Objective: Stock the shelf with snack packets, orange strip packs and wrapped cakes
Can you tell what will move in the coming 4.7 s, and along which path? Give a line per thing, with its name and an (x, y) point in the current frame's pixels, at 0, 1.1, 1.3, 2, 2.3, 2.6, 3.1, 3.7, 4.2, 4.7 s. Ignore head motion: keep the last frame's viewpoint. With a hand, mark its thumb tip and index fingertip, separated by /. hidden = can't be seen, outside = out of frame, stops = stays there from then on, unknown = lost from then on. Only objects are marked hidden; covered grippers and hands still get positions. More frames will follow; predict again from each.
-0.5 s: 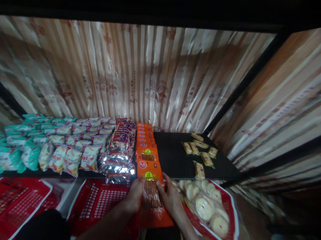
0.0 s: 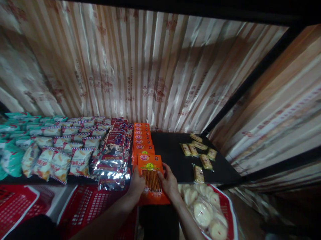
orange snack strip pack: (152, 179) (148, 172) (148, 172) (148, 170) (149, 171) (149, 171) (148, 170) stops
left hand: (143, 176)/(140, 166) (146, 170)/(145, 160) (146, 169)/(145, 159) (147, 163)/(145, 153) (149, 162)/(146, 153) (149, 162)/(146, 152) (149, 160)/(145, 151) (148, 160)/(145, 150) stops
right hand: (160, 171)/(161, 164) (156, 158)/(156, 155) (155, 158)/(154, 156) (154, 150)/(155, 149) (153, 147)/(153, 149) (152, 148)/(152, 149) (152, 147)/(151, 148) (151, 146)/(151, 146) stops

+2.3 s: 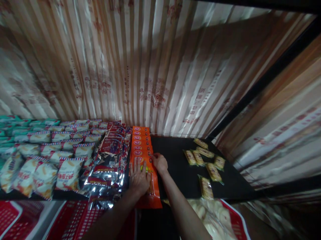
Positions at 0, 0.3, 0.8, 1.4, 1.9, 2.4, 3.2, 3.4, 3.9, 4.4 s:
orange snack strip pack: (148, 183) (148, 184) (147, 182) (147, 181) (147, 180) (147, 180) (145, 177) (144, 177) (143, 177) (139, 176)
left hand: (148, 173)/(145, 161) (148, 173)/(145, 161) (148, 170)/(144, 159) (148, 170)/(144, 158) (147, 169)/(144, 157) (147, 168)/(144, 156) (145, 167)/(144, 157) (146, 172)/(147, 162) (151, 183)/(150, 170) (158, 207)/(160, 189)
right hand: (153, 155)/(152, 156) (152, 155)/(152, 156) (152, 154)/(151, 155) (151, 153)/(151, 153) (151, 152)/(150, 152) (151, 152)/(150, 152) (152, 154)/(151, 149) (156, 161)/(155, 155) (154, 171)/(152, 164) (158, 181)/(153, 175)

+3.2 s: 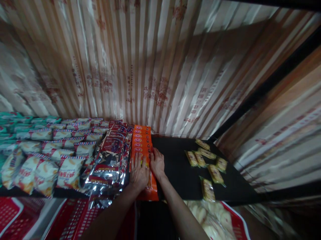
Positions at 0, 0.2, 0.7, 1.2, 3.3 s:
left hand: (146, 168)/(146, 157) (147, 172)/(148, 162) (153, 184)/(152, 170) (160, 208)/(162, 190) outside/(193, 234)
right hand: (153, 154)/(153, 149) (158, 161)/(156, 155) (156, 171)/(154, 164) (160, 182)/(154, 176) outside

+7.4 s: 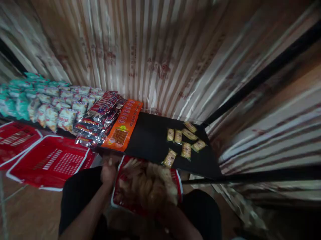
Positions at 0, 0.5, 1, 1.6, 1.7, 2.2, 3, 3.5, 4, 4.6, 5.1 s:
red basket of wrapped cakes: (147, 187) (147, 180) (147, 180) (147, 180) (147, 180) (147, 180) (147, 180) hidden hidden hidden hidden
round white wrapped cake: hidden (155, 189) (160, 197) (155, 172) (157, 166) (150, 160) (152, 131) (148, 112) (148, 110) stops
left hand: (113, 163)/(111, 160) (148, 198)/(150, 178) (146, 190)/(152, 182) (146, 169)/(148, 166) (147, 165)/(148, 164) (148, 154)/(151, 152) (150, 126)/(149, 124) (146, 120)/(148, 115) (147, 117)/(149, 112) (130, 113)/(130, 109) (130, 114)/(129, 110)

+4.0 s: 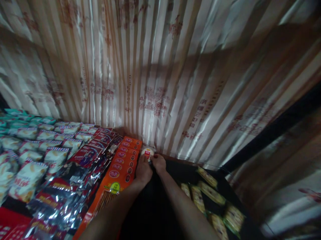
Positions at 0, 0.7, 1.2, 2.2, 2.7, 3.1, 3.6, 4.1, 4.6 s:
left hand: (147, 166)/(149, 156) (124, 160)/(125, 153) (124, 162)/(123, 155) (125, 164)/(124, 155) (125, 164)/(124, 155) (124, 164)/(124, 155) (124, 164)/(123, 155) (124, 163)/(124, 154) (142, 170)/(142, 161)
right hand: (151, 156)/(151, 157) (145, 164)/(141, 159) (141, 160)/(137, 155) (141, 155)/(135, 151) (144, 163)/(142, 157) (141, 169)/(140, 163) (139, 169)/(139, 163) (147, 168)/(147, 162) (150, 156)/(150, 153)

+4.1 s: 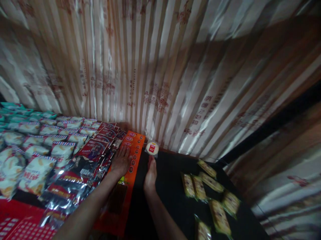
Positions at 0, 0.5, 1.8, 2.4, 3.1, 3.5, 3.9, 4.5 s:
round white wrapped cake: hidden hidden outside outside outside outside (160, 185) (153, 161)
left hand: (130, 156)/(129, 149) (148, 163)/(147, 155) outside outside outside outside/(154, 218) (160, 207)/(156, 188) (153, 174)/(153, 163)
right hand: (154, 161)/(152, 156) (155, 150)/(154, 147) outside outside outside outside/(184, 238) unknown

